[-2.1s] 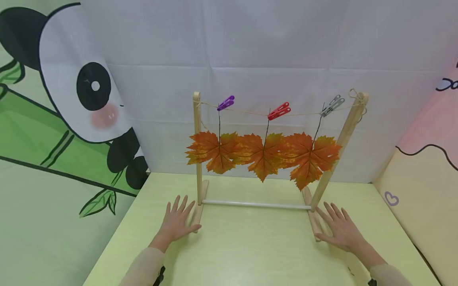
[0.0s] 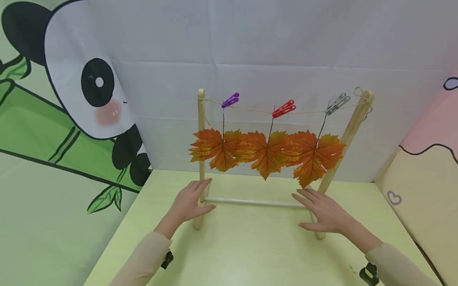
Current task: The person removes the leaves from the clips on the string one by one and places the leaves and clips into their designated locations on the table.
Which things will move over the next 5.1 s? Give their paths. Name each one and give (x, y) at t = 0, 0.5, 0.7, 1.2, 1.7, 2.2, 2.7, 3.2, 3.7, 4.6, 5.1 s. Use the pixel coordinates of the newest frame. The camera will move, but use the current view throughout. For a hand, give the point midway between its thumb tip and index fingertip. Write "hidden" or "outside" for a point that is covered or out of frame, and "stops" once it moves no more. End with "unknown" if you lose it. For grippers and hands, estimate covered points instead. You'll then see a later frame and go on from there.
left hand: (207, 192) (212, 184) (213, 179) (218, 168) (220, 155) (221, 139) (216, 128) (218, 123) stops
right hand: (289, 209) (284, 199) (282, 193) (277, 181) (270, 170) (265, 162) (262, 155) (257, 145) (247, 129) (231, 100) (226, 99)

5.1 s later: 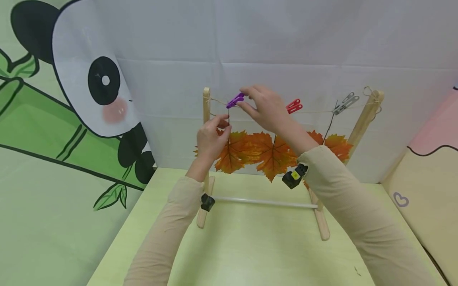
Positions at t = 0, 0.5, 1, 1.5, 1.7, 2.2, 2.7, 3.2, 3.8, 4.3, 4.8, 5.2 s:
orange maple leaf: (230, 151) (229, 149) (227, 153) (225, 157) (224, 159) (221, 163) (215, 172) (211, 182) (203, 195) (191, 209) (181, 220) (177, 229)
purple clip: (235, 100) (235, 102) (240, 95) (246, 100) (249, 106) (257, 119) (266, 132) (278, 147) (289, 168) (298, 186) (304, 198) (307, 207)
left hand: (224, 121) (223, 122) (221, 126) (219, 130) (217, 132) (214, 136) (211, 145) (208, 156) (201, 168) (192, 180) (183, 189) (180, 194)
right hand: (232, 99) (233, 101) (240, 94) (244, 102) (247, 107) (255, 121) (265, 134) (277, 150) (288, 170) (296, 187) (302, 198) (304, 207)

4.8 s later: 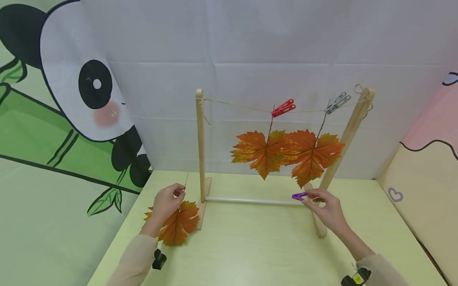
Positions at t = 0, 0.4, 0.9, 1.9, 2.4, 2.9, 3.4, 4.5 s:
orange maple leaf: (177, 222) (174, 231) (172, 238) (176, 242) (177, 243) (176, 246) stops
purple clip: (300, 196) (303, 205) (301, 211) (301, 223) (301, 229) (302, 231) (302, 234) (300, 227)
left hand: (179, 191) (176, 196) (175, 200) (177, 206) (177, 207) (179, 214) (178, 218) (180, 220)
right hand: (297, 197) (300, 205) (298, 211) (299, 223) (298, 228) (299, 230) (299, 233) (297, 227)

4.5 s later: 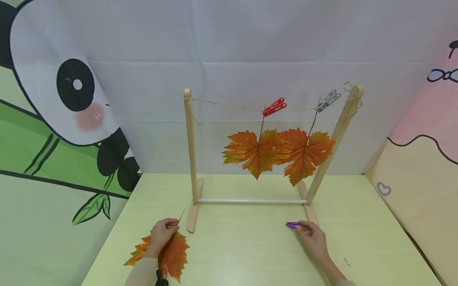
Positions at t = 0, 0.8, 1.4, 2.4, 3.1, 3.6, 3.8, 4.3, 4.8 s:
orange maple leaf: (168, 253) (169, 254) (170, 252) (170, 254) (154, 252) stops
left hand: (173, 223) (172, 224) (174, 223) (173, 223) (184, 205) (195, 195) (200, 192) (210, 182) (224, 170)
right hand: (290, 226) (291, 226) (290, 225) (290, 224) (291, 224) (294, 221) (295, 217) (292, 202) (291, 188)

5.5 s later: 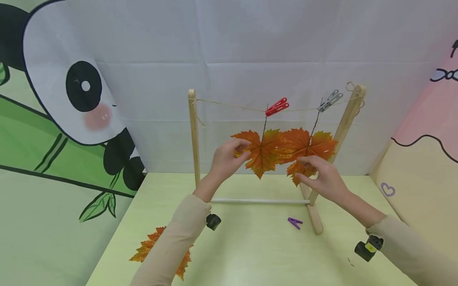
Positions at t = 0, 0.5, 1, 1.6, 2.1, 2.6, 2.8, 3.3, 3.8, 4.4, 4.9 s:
orange maple leaf: (261, 152) (261, 152) (261, 152) (266, 155) (266, 156) (265, 156) (265, 156) (265, 157) (264, 157) (260, 161) (252, 168)
left hand: (244, 149) (255, 138) (259, 128) (262, 128) (262, 129) (261, 128) (261, 129) (261, 130) (260, 132) (256, 136) (249, 142)
right hand: (290, 170) (289, 155) (292, 128) (291, 111) (284, 108) (280, 105) (279, 104) (276, 107) (276, 110) (281, 102) (281, 108)

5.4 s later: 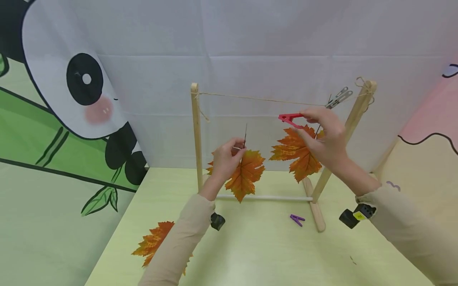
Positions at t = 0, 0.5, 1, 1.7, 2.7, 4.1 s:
orange maple leaf: (244, 172) (238, 182) (233, 191) (224, 209) (216, 232) (213, 250)
red clip: (290, 119) (291, 135) (298, 149) (296, 169) (297, 187) (297, 205)
left hand: (239, 146) (233, 155) (228, 163) (221, 178) (213, 197) (208, 217)
right hand: (289, 120) (292, 139) (297, 152) (293, 171) (295, 190) (295, 208)

